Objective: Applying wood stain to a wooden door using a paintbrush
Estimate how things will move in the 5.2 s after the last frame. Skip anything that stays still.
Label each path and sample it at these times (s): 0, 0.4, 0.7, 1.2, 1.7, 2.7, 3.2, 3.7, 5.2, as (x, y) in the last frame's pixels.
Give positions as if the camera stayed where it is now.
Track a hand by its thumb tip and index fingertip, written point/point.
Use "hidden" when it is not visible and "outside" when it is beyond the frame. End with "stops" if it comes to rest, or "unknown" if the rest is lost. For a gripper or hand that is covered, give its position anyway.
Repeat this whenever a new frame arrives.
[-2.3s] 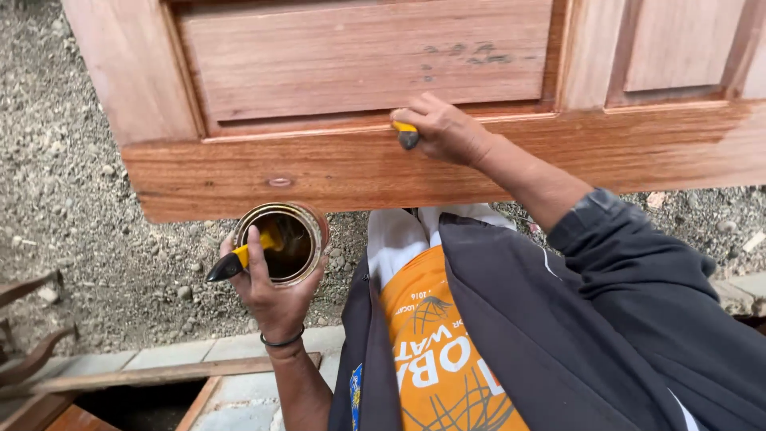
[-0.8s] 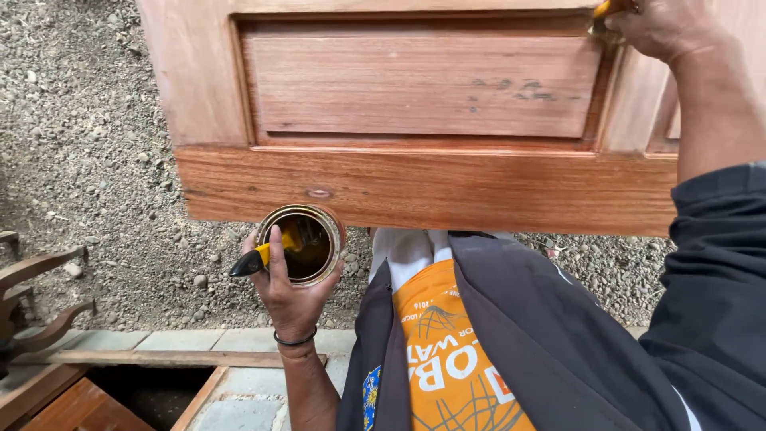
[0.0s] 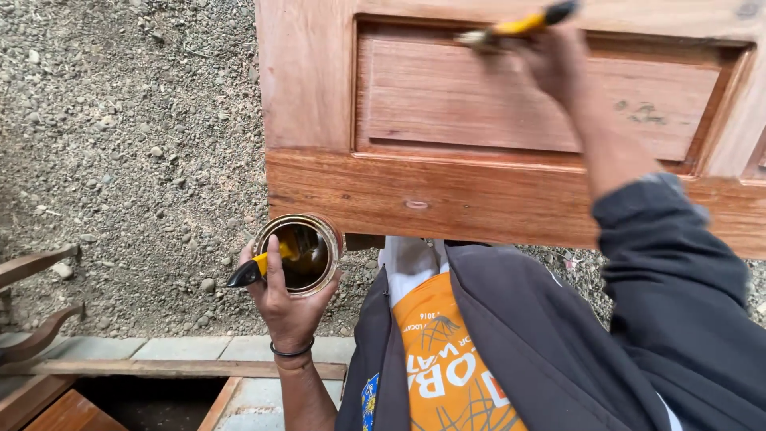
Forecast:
yellow and black paintbrush: (517, 26) (595, 33) (393, 18) (381, 10) (595, 23) (357, 140) (355, 35) (338, 125) (382, 38)
open can of wood stain: (298, 254) (266, 252) (251, 261) (240, 258) (228, 253) (226, 251) (234, 254) (239, 254) (247, 261)
yellow and black paintbrush: (261, 263) (230, 261) (216, 273) (205, 270) (196, 264) (193, 262) (202, 266) (206, 267) (214, 274)
left hand: (337, 267)/(273, 239) (308, 266)/(242, 238) (295, 274)/(224, 249) (283, 266)/(210, 244) (273, 263)/(198, 241) (272, 261)/(197, 237) (282, 263)/(205, 242) (286, 265)/(209, 241) (293, 272)/(218, 250)
right hand: (502, 41)/(502, 26) (594, 43)/(611, 42) (398, 30)/(405, 19) (385, 24)/(389, 17) (590, 39)/(598, 30) (360, 132)/(363, 134) (369, 45)/(379, 45) (338, 127)/(347, 122) (385, 38)/(400, 36)

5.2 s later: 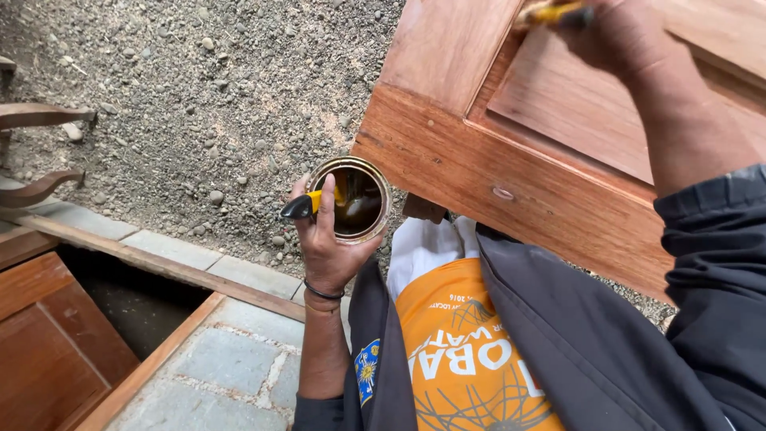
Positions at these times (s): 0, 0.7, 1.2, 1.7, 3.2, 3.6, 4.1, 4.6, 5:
yellow and black paintbrush: (551, 13) (444, 230) (447, 216) (501, 239) (678, 215) (524, 144) (503, 114) (577, 150) (520, 140)
open can of wood stain: (348, 200) (380, 188) (394, 196) (410, 196) (370, 194) (358, 204) (338, 214) (337, 211) (343, 207)
yellow and black paintbrush: (312, 201) (365, 183) (389, 192) (408, 193) (337, 190) (326, 202) (308, 215) (308, 211) (310, 207)
left hand: (384, 225)/(329, 178) (418, 215)/(384, 168) (437, 220)/(407, 176) (446, 218)/(429, 178) (400, 221)/(357, 173) (384, 228)/(344, 182) (368, 233)/(319, 196) (368, 232)/(317, 193) (375, 228)/(327, 188)
right hand: (552, 14)/(573, 18) (432, 246)/(401, 230) (457, 221)/(443, 232) (483, 245)/(484, 251) (671, 214)/(673, 204) (512, 146)/(513, 134) (490, 120)/(487, 110) (570, 163)/(566, 150) (507, 145)/(505, 130)

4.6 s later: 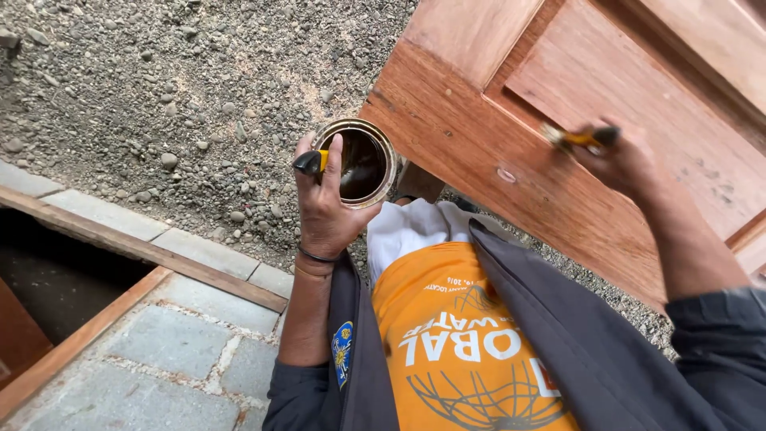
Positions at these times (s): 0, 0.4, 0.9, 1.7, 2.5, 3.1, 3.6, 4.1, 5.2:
yellow and black paintbrush: (580, 139) (536, 119) (674, 235) (637, 183) (746, 269) (643, 222) (682, 251) (691, 230) (754, 255)
open can of wood stain: (352, 164) (360, 160) (416, 153) (483, 169) (536, 176) (550, 177) (561, 180) (566, 179) (595, 180)
yellow and black paintbrush: (320, 160) (325, 156) (383, 142) (461, 152) (521, 159) (536, 161) (549, 163) (555, 163) (589, 162)
left hand: (379, 193)/(336, 139) (387, 190)/(350, 133) (432, 187)/(413, 123) (481, 202)/(489, 135) (527, 216)/(546, 144) (538, 216)/(564, 144) (545, 218)/(577, 148) (548, 219)/(585, 148) (575, 217)/(617, 150)
right hand: (572, 151)/(570, 137) (521, 124)/(522, 107) (671, 239)/(676, 230) (625, 184)/(642, 180) (740, 260)/(760, 249) (628, 224)/(644, 203) (668, 250)/(685, 232) (685, 230)/(696, 212) (749, 253)/outside

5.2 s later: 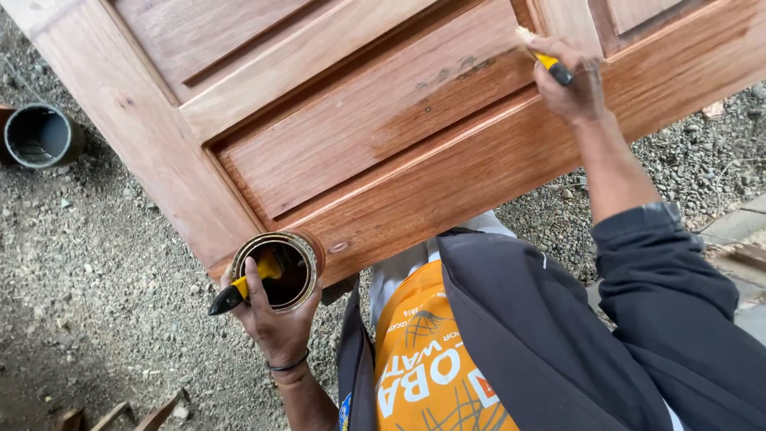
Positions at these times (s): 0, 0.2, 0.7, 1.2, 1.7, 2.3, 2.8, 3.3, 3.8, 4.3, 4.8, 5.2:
yellow and black paintbrush: (545, 59) (529, 56) (407, 107) (514, 34) (395, 97) outside (462, 51) (477, 45) (483, 31) (280, 144) (372, 80) (164, 305)
open can of wood stain: (276, 269) (270, 276) (271, 271) (275, 265) (270, 270) (275, 263) (272, 268) (276, 266) (262, 280) (219, 320) (195, 327) (184, 322)
yellow and black paintbrush: (242, 286) (236, 294) (238, 288) (240, 281) (235, 288) (242, 280) (238, 286) (241, 284) (230, 299) (189, 342) (170, 345) (170, 328)
left hand: (317, 279)/(248, 259) (315, 284)/(241, 268) (315, 281)/(242, 262) (315, 275)/(245, 255) (312, 277)/(239, 261) (317, 274)/(246, 255) (315, 277)/(242, 260) (317, 274)/(245, 256) (305, 284)/(231, 273) (262, 321)/(188, 319) (239, 326)/(166, 326) (228, 316)/(155, 315)
right hand: (540, 61)/(531, 41) (533, 61)/(516, 41) (395, 121)/(387, 108) (515, 42)/(497, 43) (401, 107)/(377, 93) outside (465, 44)/(448, 34) (458, 45)/(454, 34) (487, 33)/(469, 19) (277, 147)/(257, 139) (377, 87)/(366, 80) (171, 323)/(158, 312)

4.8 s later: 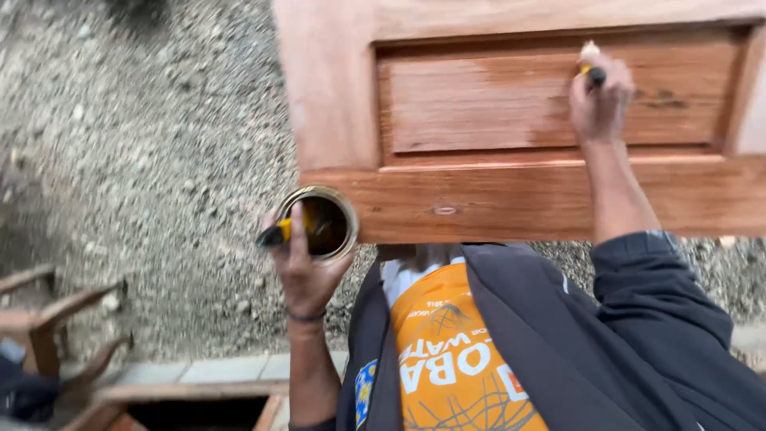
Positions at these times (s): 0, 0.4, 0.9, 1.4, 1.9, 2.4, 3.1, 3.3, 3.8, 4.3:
yellow and black paintbrush: (589, 68) (431, 186) (362, 239) (413, 236) (498, 126) (649, 107) (445, 85) (572, 76) (378, 79) (457, 66)
open can of wood stain: (317, 224) (315, 213) (321, 219) (349, 213) (335, 204) (303, 224) (285, 254) (280, 253) (276, 272) (280, 264)
yellow and black paintbrush: (285, 230) (296, 212) (320, 215) (341, 208) (303, 206) (270, 229) (252, 264) (249, 263) (245, 285) (249, 276)
left hand: (354, 243)/(297, 208) (352, 228)/(304, 192) (363, 236)/(329, 198) (380, 232)/(354, 193) (365, 222)/(318, 186) (339, 243)/(282, 209) (322, 268)/(260, 243) (318, 265)/(257, 243) (313, 282)/(250, 264) (318, 276)/(253, 255)
right hand: (588, 77)/(582, 65) (422, 209)/(394, 191) (369, 230)/(357, 243) (401, 238)/(390, 260) (465, 148)/(470, 112) (624, 96)/(643, 86) (427, 86)/(431, 74) (557, 74)/(566, 60) (380, 80)/(380, 69) (444, 69)/(447, 58)

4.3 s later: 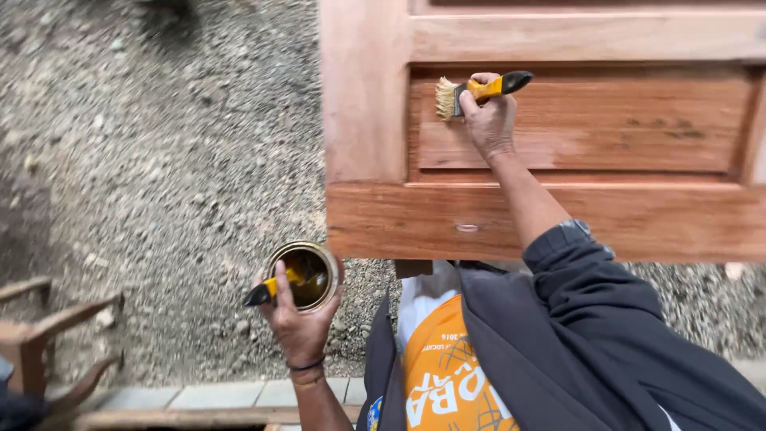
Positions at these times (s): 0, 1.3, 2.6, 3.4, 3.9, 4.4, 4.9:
yellow and black paintbrush: (481, 91) (454, 116) (453, 143) (444, 152) (442, 160) (586, 159) (428, 192)
open can of wood stain: (303, 275) (299, 292) (311, 285) (310, 286) stops
yellow and black paintbrush: (272, 286) (268, 305) (277, 296) (276, 298) (270, 303) (270, 296) (272, 303)
left hand: (339, 289)/(277, 265) (336, 300)/(274, 281) (345, 296)/(284, 272) (344, 299)/(283, 274) stops
right hand: (468, 93)/(471, 83) (438, 117)/(439, 100) (451, 148)/(447, 132) (448, 153)/(440, 138) (433, 162)/(434, 149) (585, 166)/(584, 153) (422, 186)/(412, 176)

